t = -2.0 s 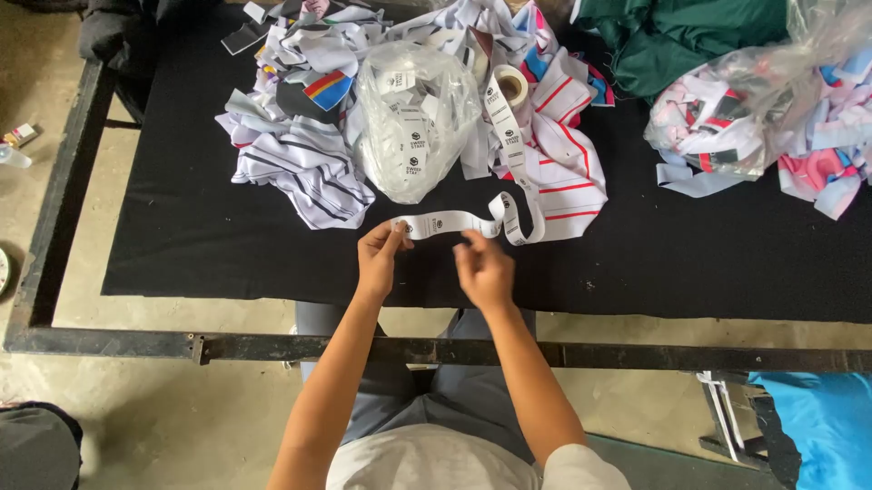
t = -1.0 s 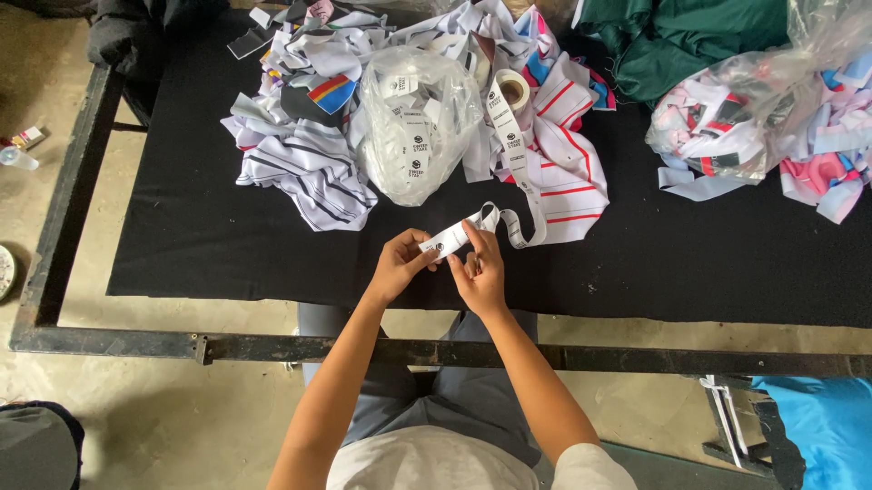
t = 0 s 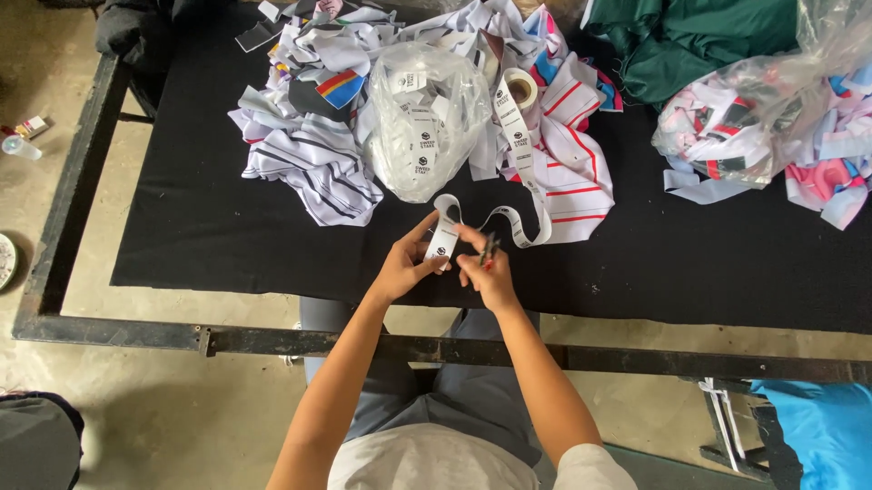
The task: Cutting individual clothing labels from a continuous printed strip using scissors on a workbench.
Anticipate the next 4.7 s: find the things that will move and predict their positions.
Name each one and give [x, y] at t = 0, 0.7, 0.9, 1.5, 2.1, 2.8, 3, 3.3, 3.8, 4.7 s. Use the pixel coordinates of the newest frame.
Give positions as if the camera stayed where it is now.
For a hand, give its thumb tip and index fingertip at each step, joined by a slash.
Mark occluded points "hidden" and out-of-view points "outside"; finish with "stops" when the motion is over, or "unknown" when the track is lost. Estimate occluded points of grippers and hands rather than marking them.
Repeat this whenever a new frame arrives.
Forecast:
long white printed label strip: [504, 211] [508, 210] [511, 214] [495, 195] [488, 188] [496, 196] stops
red and green thread snips: [488, 250] [488, 250] [508, 249] [513, 244] [470, 246] [475, 251] [475, 252] [472, 254] stops
left hand: [445, 261]/[439, 212] [448, 256]/[445, 220] [449, 266]/[449, 222] [453, 268]/[459, 241] [420, 230]/[418, 225] [440, 248]/[438, 224] [440, 254]/[438, 230] [447, 259]/[446, 233] [450, 267]/[455, 240] [450, 267]/[455, 242]
right hand: [460, 258]/[458, 227] [466, 262]/[451, 235] [495, 246]/[477, 210] [494, 243]/[487, 215] [468, 247]/[465, 240] [488, 237]/[479, 257] [491, 237]/[481, 260] [488, 239]/[478, 264] [484, 241]/[480, 268] [484, 241]/[483, 273]

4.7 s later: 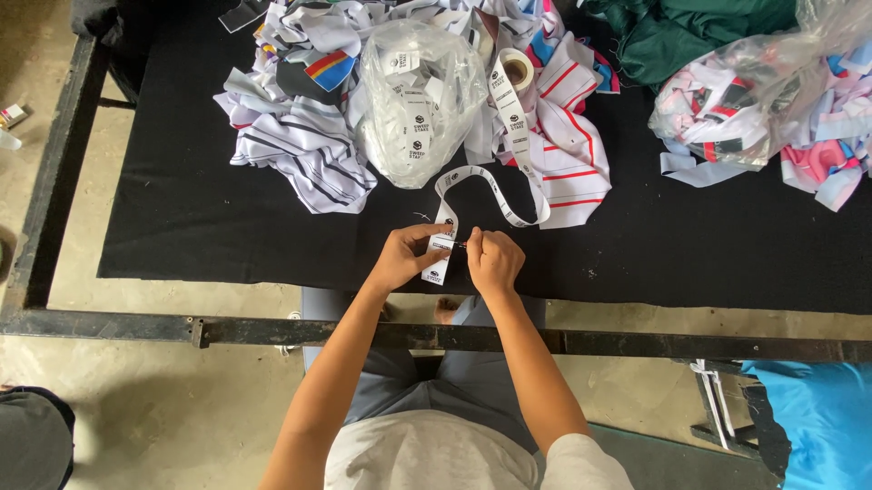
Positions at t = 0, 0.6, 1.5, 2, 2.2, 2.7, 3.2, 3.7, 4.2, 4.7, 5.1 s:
red and green thread snips: [463, 244] [463, 244] [462, 244] [462, 245] [462, 245] [463, 245] [462, 245] [474, 233] [473, 237] [488, 229] [483, 225]
right hand: [480, 228]/[479, 260] [479, 228]/[475, 257] [478, 228]/[475, 259] [476, 229]/[476, 261] [477, 229]/[476, 261] [478, 228]/[476, 262] [478, 227]/[472, 258] [459, 237]/[465, 246] [457, 237]/[465, 247] [476, 234]/[477, 237] [470, 234]/[472, 239]

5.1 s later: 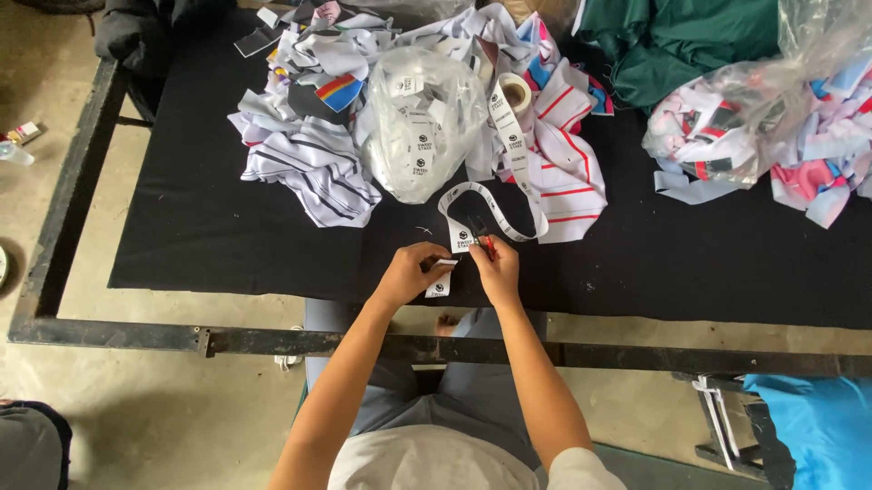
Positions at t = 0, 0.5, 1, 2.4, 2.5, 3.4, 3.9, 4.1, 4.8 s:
long white printed label strip: [493, 204] [494, 204] [495, 202] [472, 283] [465, 276] [485, 225] [521, 258] [505, 254] [446, 244]
single white clothing label: [439, 278] [426, 207] hidden hidden hidden hidden hidden hidden hidden
red and green thread snips: [484, 241] [481, 239] [477, 238] [456, 479] [455, 484] [516, 361] [542, 300] [517, 309] [484, 334]
left hand: [449, 269]/[450, 255] [439, 195]/[419, 198] [432, 107]/[420, 75] [491, 251]/[491, 257] [487, 236]/[486, 238] [466, 322]/[465, 335] [471, 373]/[473, 367] [461, 296]/[476, 320] [453, 252]/[445, 256]
right hand: [471, 249]/[473, 254] [470, 248]/[473, 251] [470, 244]/[482, 262] outside outside [490, 366]/[463, 348] [517, 303]/[509, 297] [507, 308]/[493, 303] [462, 333]/[443, 338]

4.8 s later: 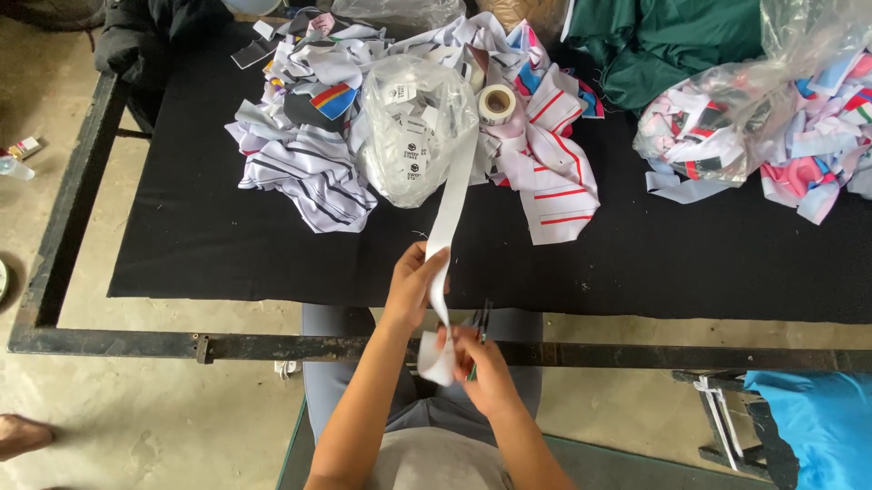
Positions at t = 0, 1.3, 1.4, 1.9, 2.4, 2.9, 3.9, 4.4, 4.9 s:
long white printed label strip: [440, 245] [464, 236] [459, 228] [385, 232] [411, 237] [414, 255] [403, 250] [426, 262] [412, 261]
red and green thread snips: [480, 333] [541, 227] [503, 250] [475, 301] [489, 256] [487, 277] [484, 255] [549, 254] [498, 265]
left hand: [447, 252]/[439, 256] [465, 223]/[456, 231] [453, 225]/[449, 232] [346, 183]/[348, 196] [424, 241]/[457, 257] [470, 292]/[468, 277] [436, 268]/[432, 279] [396, 257]/[393, 267] [420, 269]/[409, 238]
right hand: [458, 333]/[439, 339] [491, 228]/[521, 189] [452, 257]/[470, 216] [456, 316]/[461, 322] [458, 263]/[459, 262] [453, 289]/[454, 281] [471, 259]/[444, 235] [537, 251]/[517, 225] [466, 267]/[457, 238]

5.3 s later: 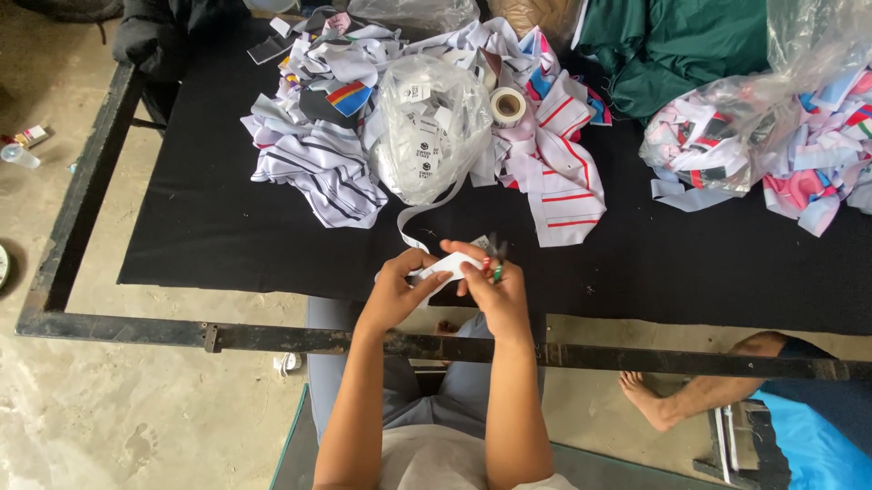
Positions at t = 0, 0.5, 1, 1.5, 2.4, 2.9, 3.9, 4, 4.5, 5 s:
long white printed label strip: [416, 246] [419, 248] [420, 248] [425, 271] [380, 251] [379, 252] [372, 257] [379, 256] [385, 252] [387, 249]
red and green thread snips: [493, 261] [492, 265] [496, 261] [571, 257] [517, 254] [558, 255] [550, 257] [546, 255] [514, 246] [470, 269]
left hand: [446, 276]/[443, 274] [454, 288]/[445, 296] [447, 272]/[441, 284] [427, 287]/[420, 285] [462, 277]/[458, 239] [454, 283]/[449, 284] [470, 311]/[480, 257] [470, 313]/[485, 282] [462, 290]/[472, 266] [461, 278]/[455, 252]
right hand: [461, 266]/[454, 242] [458, 265]/[452, 251] [460, 268]/[463, 253] [526, 250]/[539, 251] [479, 255]/[489, 250] [523, 246]/[533, 246] [510, 251]/[518, 249] [503, 251]/[513, 248] [512, 255]/[509, 252] [475, 283]/[470, 261]

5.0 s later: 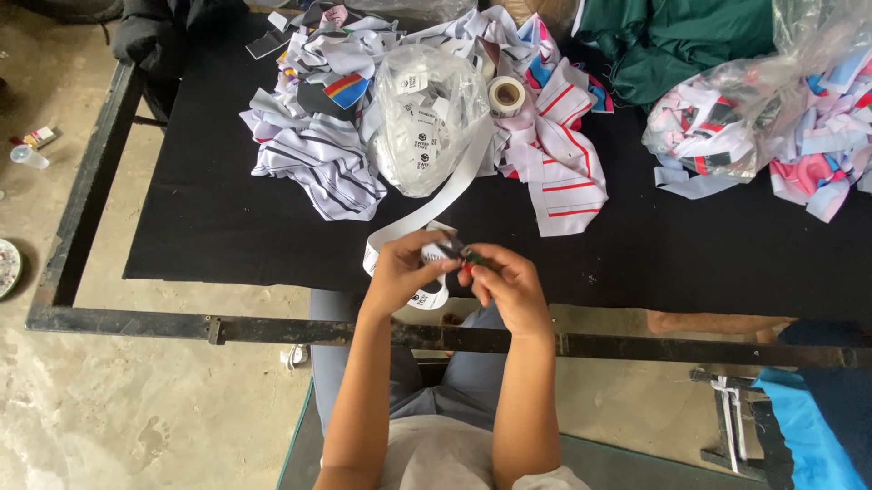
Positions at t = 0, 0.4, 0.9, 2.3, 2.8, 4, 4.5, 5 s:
long white printed label strip: [384, 237] [384, 237] [387, 236] [394, 230] [389, 233] [395, 232] [423, 211] [435, 201]
red and green thread snips: [469, 256] [449, 263] [448, 262] [477, 251] [512, 245] [480, 242] [429, 245] [432, 242]
white fabric scrap with red stripes: [567, 177] [567, 177] [567, 177] [567, 177] [567, 177] [567, 177] [567, 177] [525, 188]
left hand: [458, 265]/[453, 239] [450, 274]/[448, 257] [455, 270]/[450, 264] [446, 274]/[445, 224] [452, 302]/[463, 242] [452, 271]/[450, 232] [427, 236]/[422, 241] [433, 234]/[428, 235]
right hand: [474, 270]/[468, 248] [459, 278]/[446, 258] [459, 278]/[447, 265] [494, 248]/[479, 258] [476, 244]/[475, 244] [464, 247]/[471, 237] [495, 201]/[501, 188] [487, 236]/[491, 215]

